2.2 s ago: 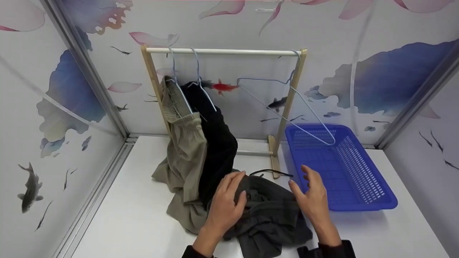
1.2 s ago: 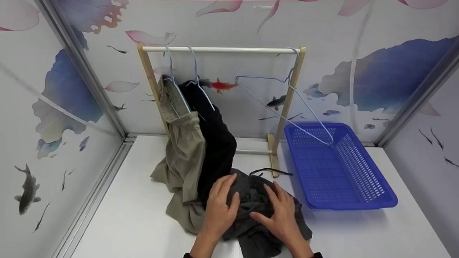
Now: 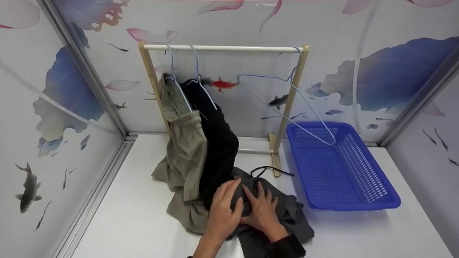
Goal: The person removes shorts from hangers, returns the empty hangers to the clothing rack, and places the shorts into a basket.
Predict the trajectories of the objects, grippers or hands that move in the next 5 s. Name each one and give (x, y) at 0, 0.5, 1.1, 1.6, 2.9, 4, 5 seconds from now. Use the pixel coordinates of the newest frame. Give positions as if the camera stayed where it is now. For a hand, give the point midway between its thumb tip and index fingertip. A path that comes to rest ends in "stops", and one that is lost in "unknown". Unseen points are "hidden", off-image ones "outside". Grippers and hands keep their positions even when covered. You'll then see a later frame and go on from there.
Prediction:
dark gray shorts: (267, 212) (267, 212) (264, 210) (266, 203) (281, 190) (306, 188) (333, 177)
left hand: (245, 187) (242, 189) (241, 189) (240, 189) (245, 191) (250, 191) (254, 192)
right hand: (243, 201) (250, 202) (268, 194) (275, 189) (298, 176) (328, 169) unknown

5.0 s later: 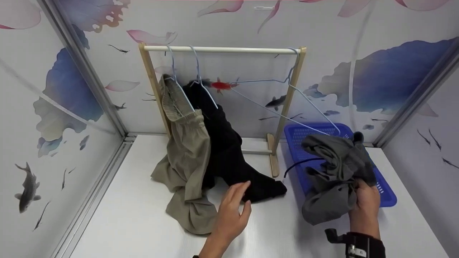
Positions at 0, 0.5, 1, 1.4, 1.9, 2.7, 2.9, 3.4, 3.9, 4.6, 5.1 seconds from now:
dark gray shorts: (330, 176) (341, 172) (335, 172) (330, 172) (321, 171) (324, 169) (324, 173) stops
left hand: (253, 191) (254, 191) (253, 191) (252, 191) (253, 192) (245, 187) (242, 185) (240, 180) (237, 174) (234, 166) (232, 163)

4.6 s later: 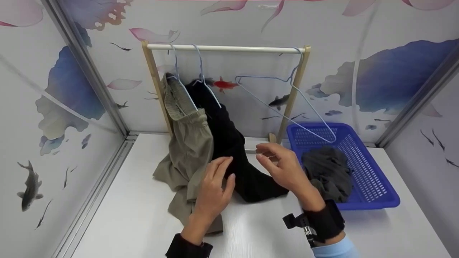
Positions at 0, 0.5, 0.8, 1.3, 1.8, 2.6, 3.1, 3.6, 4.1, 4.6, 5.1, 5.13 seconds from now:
black shorts: (229, 148) (229, 148) (229, 148) (228, 146) (229, 143) (236, 142) (241, 142) (243, 144) (245, 145) (247, 146) (248, 150) (248, 150)
light blue wire hanger: (205, 84) (205, 84) (205, 84) (205, 84) (206, 85) (214, 91) (222, 92) (228, 92) (234, 94) (237, 96) (239, 102) (239, 102)
right hand: (260, 153) (252, 143) (245, 138) (237, 135) (245, 132) (264, 126) (273, 126) (279, 130) (284, 133) (287, 139) (289, 144) (289, 145)

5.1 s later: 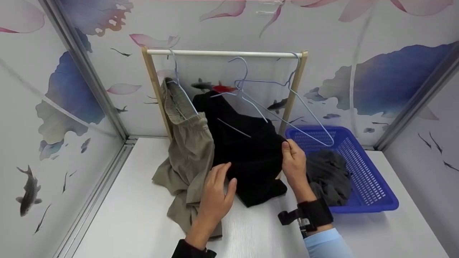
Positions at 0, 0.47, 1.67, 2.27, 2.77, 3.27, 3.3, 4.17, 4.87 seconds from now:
black shorts: (247, 153) (247, 154) (251, 163) (255, 170) (262, 179) (267, 183) (267, 183) (270, 190) (268, 194)
light blue wire hanger: (238, 106) (239, 108) (245, 123) (249, 135) (254, 146) (262, 153) (262, 153) (257, 165) (254, 175)
right hand: (288, 148) (289, 149) (294, 161) (301, 169) (305, 176) (315, 182) (316, 182) (318, 184) (322, 188)

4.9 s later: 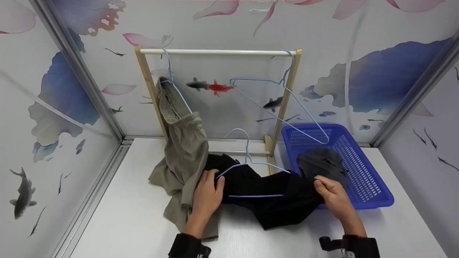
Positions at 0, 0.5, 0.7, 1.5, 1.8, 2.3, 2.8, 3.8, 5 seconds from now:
black shorts: (264, 193) (263, 193) (263, 194) (258, 194) (257, 196) (250, 200) (248, 202) (245, 204) (244, 204)
light blue wire hanger: (250, 173) (252, 173) (253, 173) (255, 172) (256, 173) (253, 177) (254, 181) (251, 184) (253, 188)
left hand: (225, 174) (224, 175) (224, 177) (221, 175) (221, 175) (219, 177) (221, 177) (214, 177) (206, 177)
right hand: (317, 185) (315, 180) (313, 177) (308, 174) (305, 175) (290, 178) (282, 181) (283, 189) (287, 194)

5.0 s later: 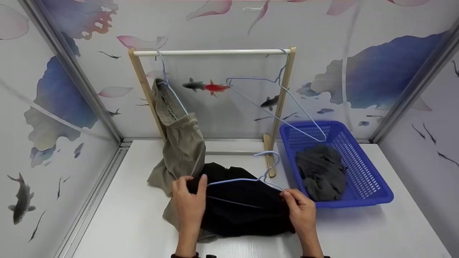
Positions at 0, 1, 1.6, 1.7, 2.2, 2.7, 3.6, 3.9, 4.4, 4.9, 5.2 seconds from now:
light blue wire hanger: (251, 188) (250, 188) (251, 189) (251, 189) (250, 189) (249, 188) (248, 185) (248, 185) (253, 177) (254, 177) (257, 172)
left hand: (203, 178) (201, 177) (196, 182) (196, 182) (191, 175) (189, 176) (203, 179) (206, 180) (210, 179) (212, 177) (213, 175)

